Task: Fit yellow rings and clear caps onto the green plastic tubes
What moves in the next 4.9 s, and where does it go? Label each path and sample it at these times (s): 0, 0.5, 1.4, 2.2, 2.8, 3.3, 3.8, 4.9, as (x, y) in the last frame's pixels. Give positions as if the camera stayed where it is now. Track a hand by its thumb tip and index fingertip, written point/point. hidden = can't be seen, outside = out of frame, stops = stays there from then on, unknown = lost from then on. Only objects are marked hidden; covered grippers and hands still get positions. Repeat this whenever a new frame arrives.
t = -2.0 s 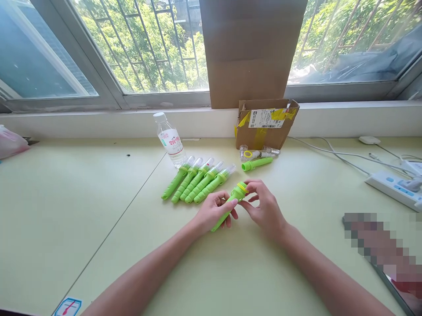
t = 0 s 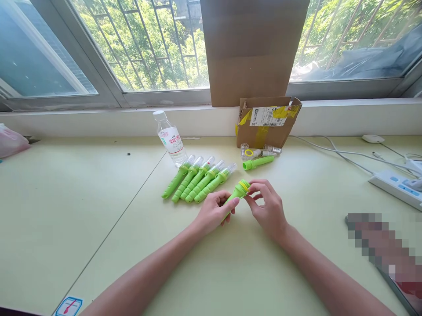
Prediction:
left hand: (240, 199)/(235, 210) (242, 199)/(238, 207) (240, 199)/(236, 205) (239, 197)/(235, 198) (239, 198)/(236, 204) (243, 204)/(233, 200) (241, 200)/(236, 205) (241, 201)/(233, 203)

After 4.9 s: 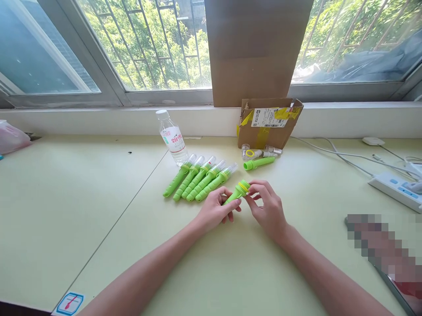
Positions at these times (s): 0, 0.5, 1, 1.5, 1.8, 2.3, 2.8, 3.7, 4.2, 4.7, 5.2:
left hand: (243, 200)/(235, 202) (242, 198)/(241, 202) (239, 195)/(240, 201) (240, 194)/(236, 199) (246, 206)/(232, 204) (243, 204)/(236, 206) (246, 203)/(241, 209) (242, 197)/(245, 202) (243, 197)/(234, 201) (241, 195)/(242, 205) (245, 203)/(235, 199)

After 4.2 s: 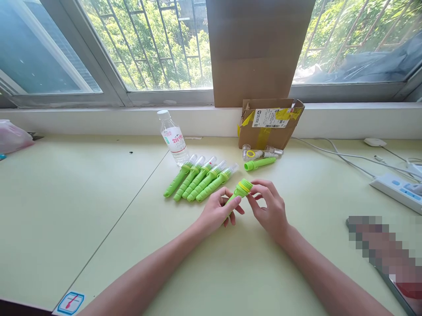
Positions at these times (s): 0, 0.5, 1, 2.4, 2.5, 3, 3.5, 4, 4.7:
left hand: (243, 198)/(234, 202) (241, 196)/(242, 205) (245, 204)/(234, 199) (245, 203)/(232, 202) (245, 202)/(234, 202) (240, 194)/(240, 201) (244, 200)/(232, 201) (242, 199)/(243, 201) (246, 202)/(231, 201)

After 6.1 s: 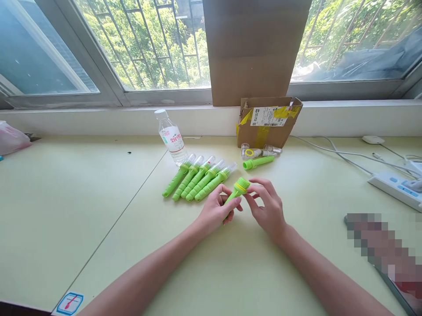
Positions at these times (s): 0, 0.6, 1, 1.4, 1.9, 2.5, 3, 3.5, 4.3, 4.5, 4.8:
left hand: (242, 198)/(231, 198) (237, 192)/(238, 199) (236, 191)/(239, 202) (242, 197)/(234, 201) (245, 203)/(231, 200) (239, 193)/(244, 202) (230, 187)/(242, 200) stops
right hand: (248, 194)/(247, 193) (246, 197)/(245, 191) (249, 194)/(246, 194) (249, 194)/(246, 195) (247, 195)/(246, 195) (250, 193)/(247, 194) (247, 195)/(242, 190) (249, 192)/(260, 167) (261, 162)/(266, 149) (261, 160)/(261, 154) (259, 157)/(259, 160)

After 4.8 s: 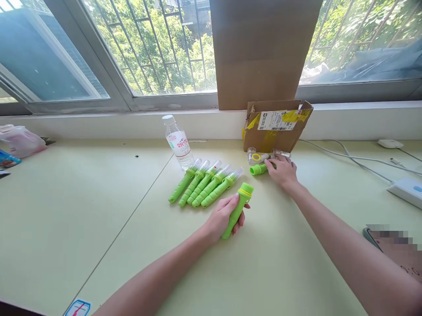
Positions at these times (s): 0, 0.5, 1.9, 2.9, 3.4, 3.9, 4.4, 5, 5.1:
yellow ring: (245, 193) (246, 193) (247, 193) (251, 198) (251, 197) (250, 198) (252, 199) stops
white light insert with clear tip: (276, 158) (275, 159) (265, 178) (263, 185) (261, 186) (260, 187) stops
left hand: (239, 194)/(248, 209) (239, 194)/(249, 210) (240, 194)/(248, 209) (245, 197)/(251, 215) (244, 196)/(252, 214) (244, 196)/(251, 214) (245, 197)/(252, 214) (247, 199)/(253, 216) (247, 200)/(253, 216)
right hand: (266, 161)/(266, 163) (266, 161)/(266, 162) (263, 189)/(257, 178) (264, 199)/(255, 190) (261, 203)/(253, 189) (262, 204)/(255, 188) (263, 204)/(259, 184) (269, 203)/(257, 192) (269, 203)/(257, 194)

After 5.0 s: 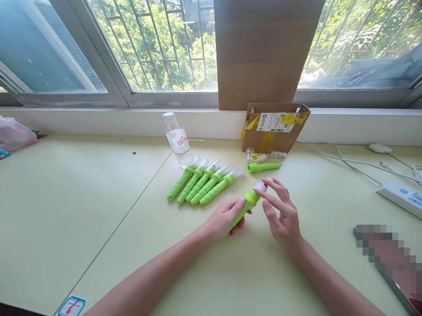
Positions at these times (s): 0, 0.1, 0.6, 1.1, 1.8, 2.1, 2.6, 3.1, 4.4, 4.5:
yellow ring: (251, 199) (250, 199) (251, 199) (252, 201) (254, 204) (255, 207) (254, 207) (248, 198) stops
white light insert with clear tip: (262, 187) (262, 187) (262, 188) (264, 189) (266, 194) (268, 196) (269, 194) (259, 184) stops
left hand: (245, 197)/(250, 215) (246, 199)/(250, 215) (244, 197)/(250, 215) (247, 200)/(250, 217) (249, 203)/(252, 219) (251, 207)/(252, 223) (252, 211)/(252, 222) (250, 208)/(249, 214) stops
right hand: (266, 202)/(255, 191) (266, 202)/(255, 192) (271, 201)/(264, 187) (271, 206)/(264, 191) (275, 193)/(270, 187) (273, 190)/(270, 184) (275, 185)/(268, 191) (277, 165)/(275, 166) (278, 157)/(275, 160) (278, 158)/(275, 161)

